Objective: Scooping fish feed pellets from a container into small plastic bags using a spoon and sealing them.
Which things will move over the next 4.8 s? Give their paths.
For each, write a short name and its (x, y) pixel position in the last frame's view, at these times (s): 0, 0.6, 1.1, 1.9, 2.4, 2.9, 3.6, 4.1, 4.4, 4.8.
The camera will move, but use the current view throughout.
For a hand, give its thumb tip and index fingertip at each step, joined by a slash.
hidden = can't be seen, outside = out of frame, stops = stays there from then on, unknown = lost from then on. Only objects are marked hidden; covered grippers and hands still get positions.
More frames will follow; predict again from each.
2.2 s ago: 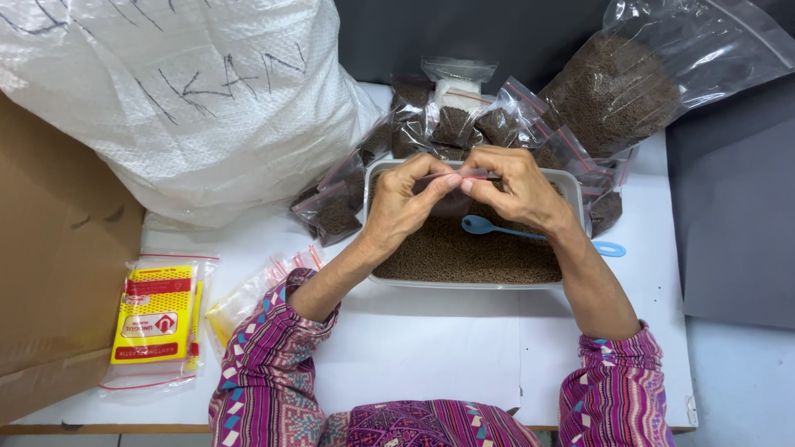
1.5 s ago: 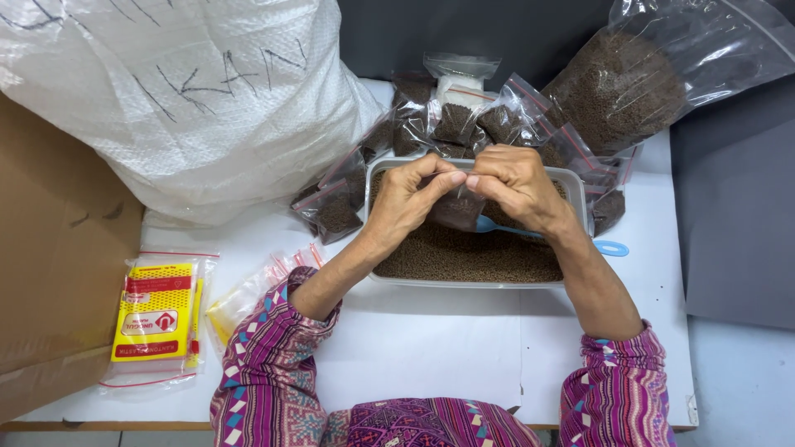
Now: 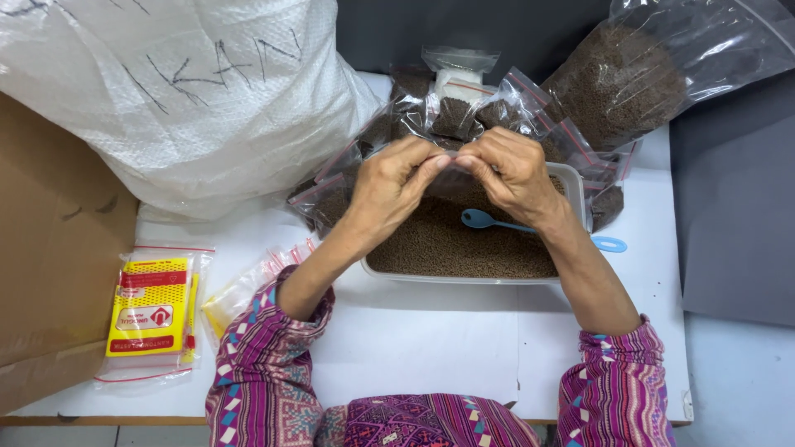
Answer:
small zip bag of pellets: (452, 178) (358, 154) (322, 197) stops
stack of empty zip bags: (251, 289) (251, 289) (251, 289) (251, 289) (266, 292) (280, 321) (291, 327) (292, 332) (297, 327) (300, 332)
left hand: (445, 158)/(446, 165) (329, 146)/(335, 151) (294, 195)/(300, 199) (337, 221)/(332, 211) (312, 281)/(313, 248) (313, 276)/(328, 259) (325, 257)/(328, 257) (315, 283)/(323, 272) (321, 276)/(322, 265) (309, 264)/(324, 256)

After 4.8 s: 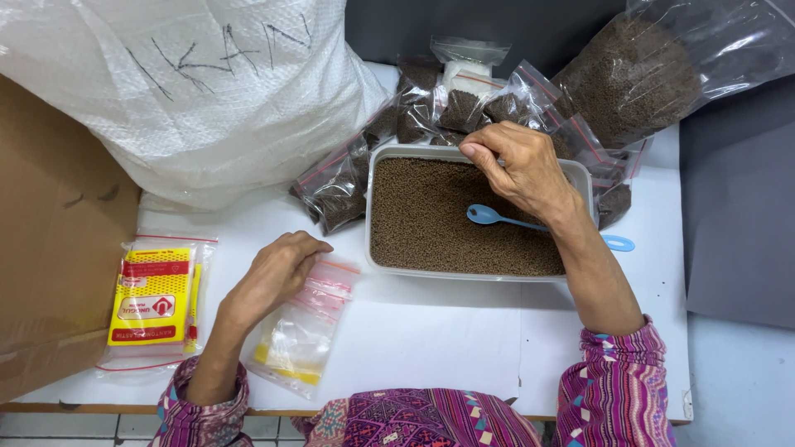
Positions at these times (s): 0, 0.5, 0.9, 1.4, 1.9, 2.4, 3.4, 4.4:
small clear zip bag: hidden (308, 248) (387, 194) (492, 135) (502, 118) (466, 117) (464, 119) (484, 106)
stack of empty zip bags: (304, 325) (339, 319) stops
left hand: (314, 257)/(330, 249) (305, 256)/(323, 237) (352, 166)/(351, 142) (472, 138)/(480, 119) (480, 120)/(476, 110) (467, 127)/(468, 120) (470, 135)/(466, 133) (460, 128)/(469, 129)
right hand: (464, 141)/(462, 147) (462, 142)/(461, 149) (462, 185)/(454, 152) (502, 126)/(494, 131) (516, 119)/(525, 97) (466, 141)/(472, 121) (469, 145)/(472, 137) (467, 148)/(472, 124)

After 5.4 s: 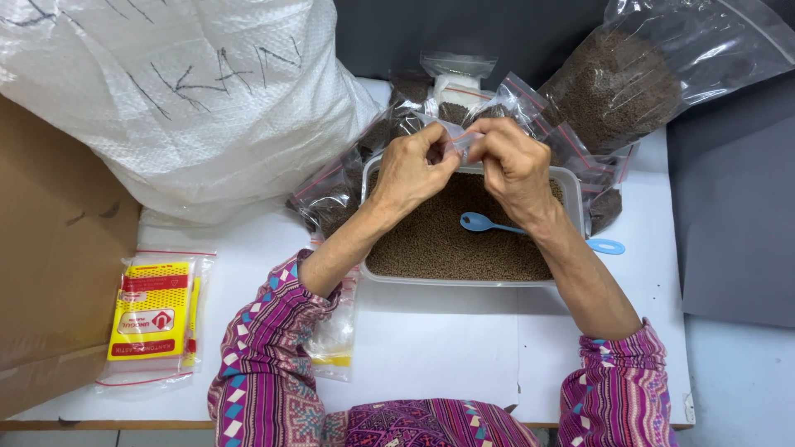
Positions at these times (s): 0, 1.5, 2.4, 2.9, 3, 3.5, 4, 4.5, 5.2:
small clear zip bag: (460, 144) (464, 157) (462, 141) (459, 159) (460, 159) (461, 161) (461, 164) stops
blue plastic spoon: (532, 232) (532, 232) (532, 232) (532, 232) (532, 232) (540, 229) (526, 224) (561, 204) (569, 180)
left hand: (454, 151)/(448, 153) (462, 174)/(472, 120) (438, 158)/(459, 93) (456, 184)/(463, 135) (459, 181)/(462, 133) (472, 179)/(465, 134) (474, 181)/(465, 136) (481, 179)/(465, 139) (480, 181)/(469, 145)
right hand: (479, 137)/(473, 162) (476, 162)/(467, 175) (470, 147)/(463, 136) (452, 171)/(444, 167) (467, 170)/(458, 162) (524, 231)/(517, 224) (485, 229)/(475, 227) (552, 215)/(535, 193) (529, 170)/(521, 166)

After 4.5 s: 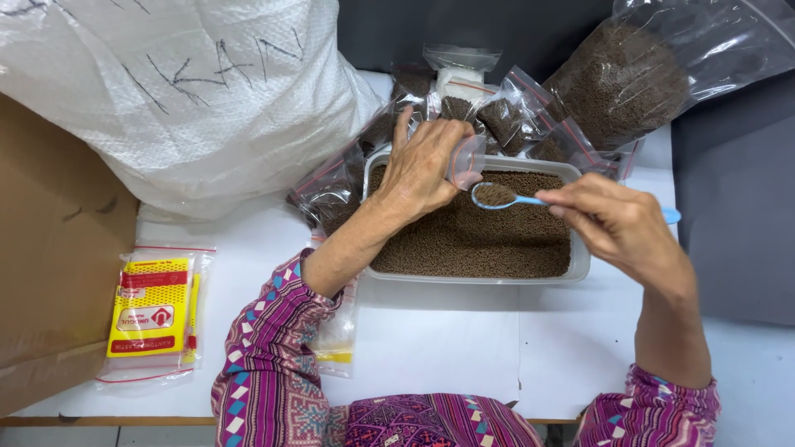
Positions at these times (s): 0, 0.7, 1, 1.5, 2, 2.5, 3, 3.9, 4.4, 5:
blue plastic spoon: (565, 204) (574, 179) (605, 193) (508, 226) (532, 216) (582, 198) (569, 175) (580, 190) (518, 221) (553, 206)
right hand: (556, 214)/(539, 192) (534, 169)/(525, 165) (563, 177)/(571, 192) (472, 234)/(469, 241) (514, 218)/(504, 216) (564, 203)/(554, 186) (536, 176)/(528, 164) (554, 194)/(544, 187) (481, 226)/(475, 232) (535, 208)/(524, 206)

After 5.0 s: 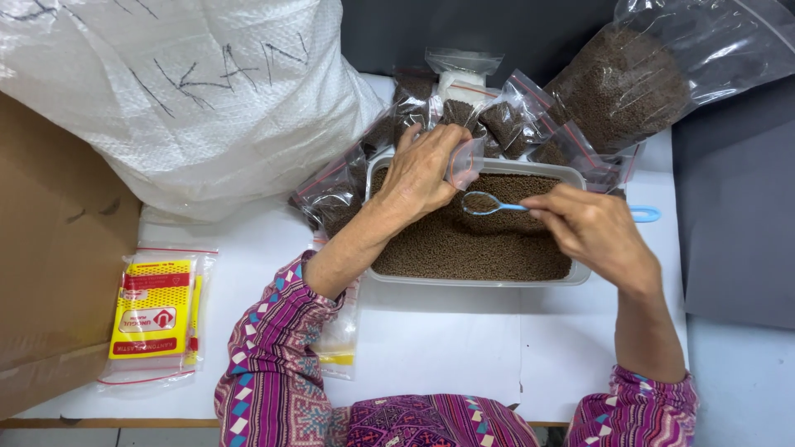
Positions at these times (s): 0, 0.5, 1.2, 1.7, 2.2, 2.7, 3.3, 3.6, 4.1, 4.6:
blue plastic spoon: (555, 209) (576, 185) (587, 191) (556, 224) (545, 226) (558, 218) (570, 180) (573, 188) (528, 224) (521, 225)
right hand: (536, 210)/(526, 209) (554, 187)/(544, 178) (555, 185)/(549, 185) (529, 221)/(528, 230) (517, 228)/(512, 229) (540, 217)/(530, 215) (531, 174)/(530, 173) (539, 187)/(527, 174) (500, 219)/(498, 225) (501, 229)/(493, 230)

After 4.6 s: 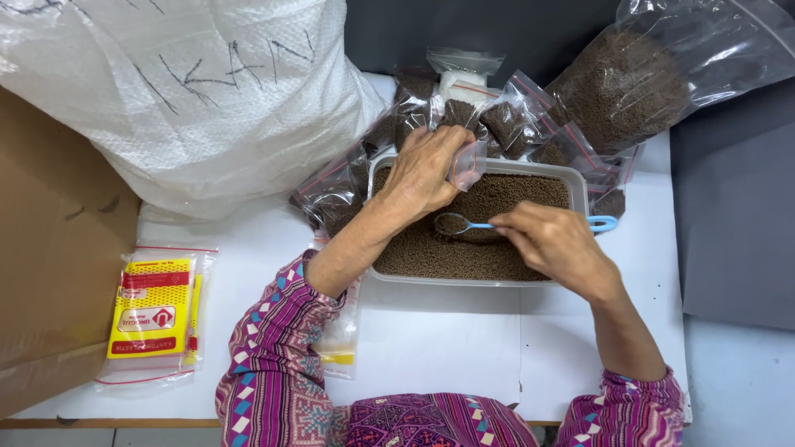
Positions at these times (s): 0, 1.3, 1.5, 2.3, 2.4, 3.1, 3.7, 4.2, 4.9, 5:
blue plastic spoon: (524, 225) (557, 174) (554, 170) (563, 181) (570, 185) (586, 205) (522, 226) (557, 215) (548, 183) (552, 183)
left hand: (471, 183)/(474, 142) (468, 173)/(468, 152) (471, 184)/(473, 148) (468, 171)/(468, 154) (476, 166)/(468, 153) (471, 182)/(470, 148) stops
right hand: (504, 228)/(496, 229) (525, 172)/(516, 165) (525, 159)/(514, 160) (537, 175)/(529, 168) (544, 180)/(535, 176) (559, 196)/(553, 198) (501, 229)/(494, 229) (536, 215)/(526, 214) (510, 179)/(496, 171) (512, 180)/(495, 170)

